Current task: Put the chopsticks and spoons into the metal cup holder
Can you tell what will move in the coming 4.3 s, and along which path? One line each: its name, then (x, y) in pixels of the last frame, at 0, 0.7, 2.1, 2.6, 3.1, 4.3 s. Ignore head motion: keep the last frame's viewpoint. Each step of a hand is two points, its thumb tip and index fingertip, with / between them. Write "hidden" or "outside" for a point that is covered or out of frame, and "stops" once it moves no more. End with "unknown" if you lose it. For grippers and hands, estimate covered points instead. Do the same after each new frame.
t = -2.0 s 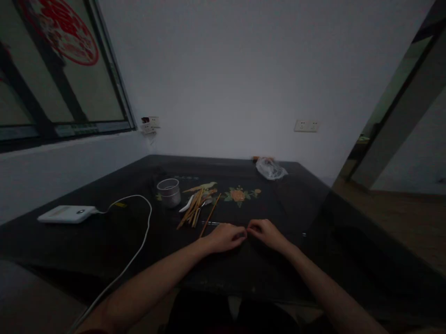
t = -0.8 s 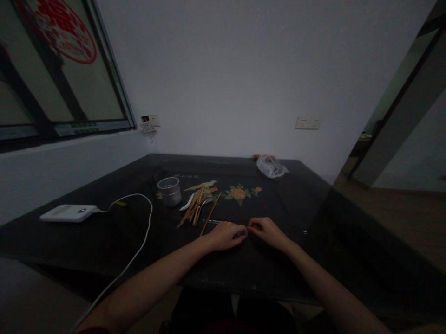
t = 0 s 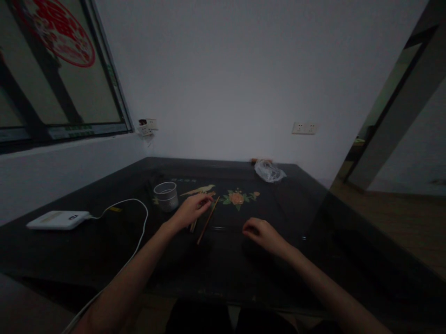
bunch of wooden chopsticks: (194, 224) (193, 214) (218, 217) (239, 221) (255, 226) (257, 230)
white ceramic spoon: hidden hidden (209, 203) (229, 206) (242, 209) (244, 210)
left hand: (210, 204)/(213, 203) (193, 209)/(197, 203) (214, 215)/(220, 209) (237, 220)/(241, 213) (253, 224)/(255, 216) (254, 223)/(254, 211)
right hand: (246, 233)/(244, 234) (194, 212)/(197, 203) (217, 216)/(215, 209) (240, 221)/(235, 213) (255, 225)/(249, 217) (263, 216)/(258, 215)

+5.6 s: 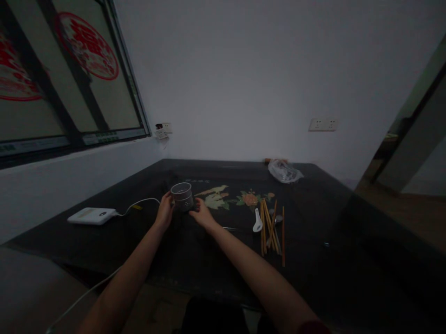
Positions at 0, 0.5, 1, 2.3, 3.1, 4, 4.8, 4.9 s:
metal cup holder: (183, 197) (184, 197) (214, 200) (244, 212) stops
left hand: (173, 198)/(174, 194) (179, 200)/(182, 196) (208, 204)/(210, 197) (235, 213)/(238, 206) (236, 212)/(239, 207) (235, 211)/(239, 206) (223, 197)/(223, 191) (219, 195)/(219, 188)
right hand: (190, 213)/(194, 199) (184, 211)/(190, 193) (218, 215)/(220, 196) (260, 226)/(250, 210) (258, 220)/(250, 209) (259, 219)/(252, 208) (283, 206)/(277, 202) (286, 206)/(280, 203)

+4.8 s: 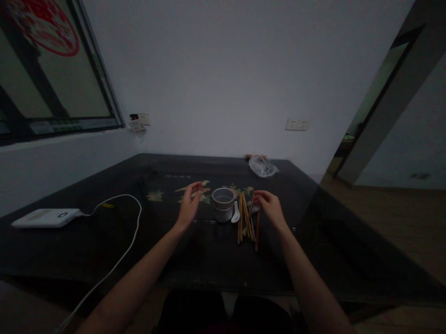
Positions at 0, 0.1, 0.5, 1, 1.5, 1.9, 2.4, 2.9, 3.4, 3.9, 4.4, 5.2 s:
left hand: (201, 190)/(202, 184) (197, 187)/(197, 181) (247, 224)/(254, 223) (250, 240)/(253, 243) stops
right hand: (258, 196)/(253, 193) (260, 196)/(255, 194) (257, 201)/(256, 204) (246, 207)/(250, 211) (253, 207)/(255, 210) (262, 208)/(266, 211) (260, 214)/(265, 213) (260, 215)/(264, 214) (256, 214)/(263, 214) (258, 215)/(266, 214) stops

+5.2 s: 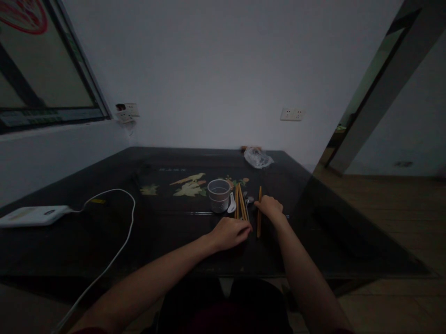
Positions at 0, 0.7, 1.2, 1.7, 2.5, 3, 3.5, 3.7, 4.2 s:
pair of dark wooden chopsticks: (259, 212) (246, 194) (242, 192) (236, 192) (232, 192) stops
left hand: (247, 231)/(250, 233) (244, 212)/(246, 205) (240, 207)/(242, 205) (234, 211)/(236, 208) (233, 211)/(236, 208) (228, 207)/(230, 203) (230, 207)/(231, 205) (231, 207)/(232, 205) (218, 194)/(209, 179)
right hand: (256, 203)/(262, 203) (244, 190)/(247, 194) (238, 195)/(239, 192) (232, 194)/(230, 186) (229, 195)/(230, 193) (228, 194)/(230, 194) (228, 195)/(229, 194) (229, 195)/(228, 194) (230, 191)/(231, 191)

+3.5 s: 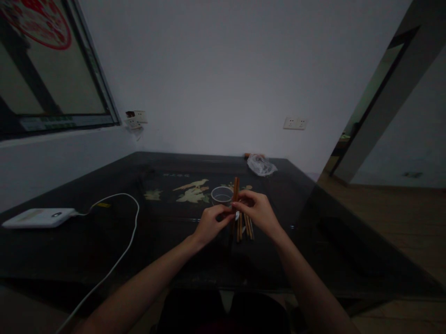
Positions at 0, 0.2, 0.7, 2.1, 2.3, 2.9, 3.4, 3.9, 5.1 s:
pair of dark wooden chopsticks: (235, 202) (236, 203) (236, 201) (225, 178) stops
left hand: (234, 216)/(235, 213) (234, 216)/(235, 214) (221, 202)/(213, 186) (227, 209)/(220, 194) (227, 209)/(220, 194) (227, 209)/(220, 194) (227, 209)/(220, 193) (227, 209)/(220, 193) (225, 206)/(216, 188)
right hand: (232, 204)/(233, 202) (233, 204)/(232, 203) (234, 200)/(234, 200) (222, 179)/(223, 178) (221, 180)/(221, 179) (220, 180)/(223, 179) (220, 180)/(223, 180) (220, 180)/(221, 179) (255, 199)/(254, 206)

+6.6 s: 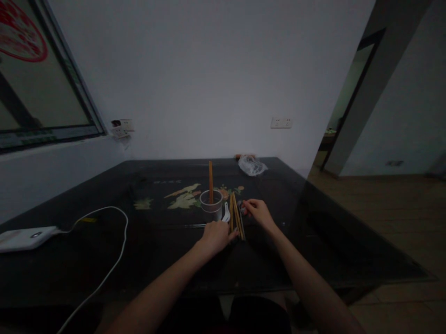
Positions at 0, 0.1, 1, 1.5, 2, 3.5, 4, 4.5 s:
pair of light wooden chopsticks: hidden hidden hidden (237, 213) (236, 213) (245, 202) (238, 206) (229, 208)
left hand: (238, 232)/(226, 233) (237, 232)/(226, 233) (233, 235)/(228, 235) (235, 234)/(229, 235) (234, 229)/(230, 234) (240, 232)/(234, 229) (230, 209)/(231, 207) (228, 206)/(228, 201)
right hand: (243, 201)/(242, 208) (243, 202)/(242, 208) (241, 206)/(240, 211) (237, 214)/(235, 213) (238, 212)/(236, 210) (242, 201)/(240, 204) (234, 208)/(232, 210) (227, 218)/(225, 223)

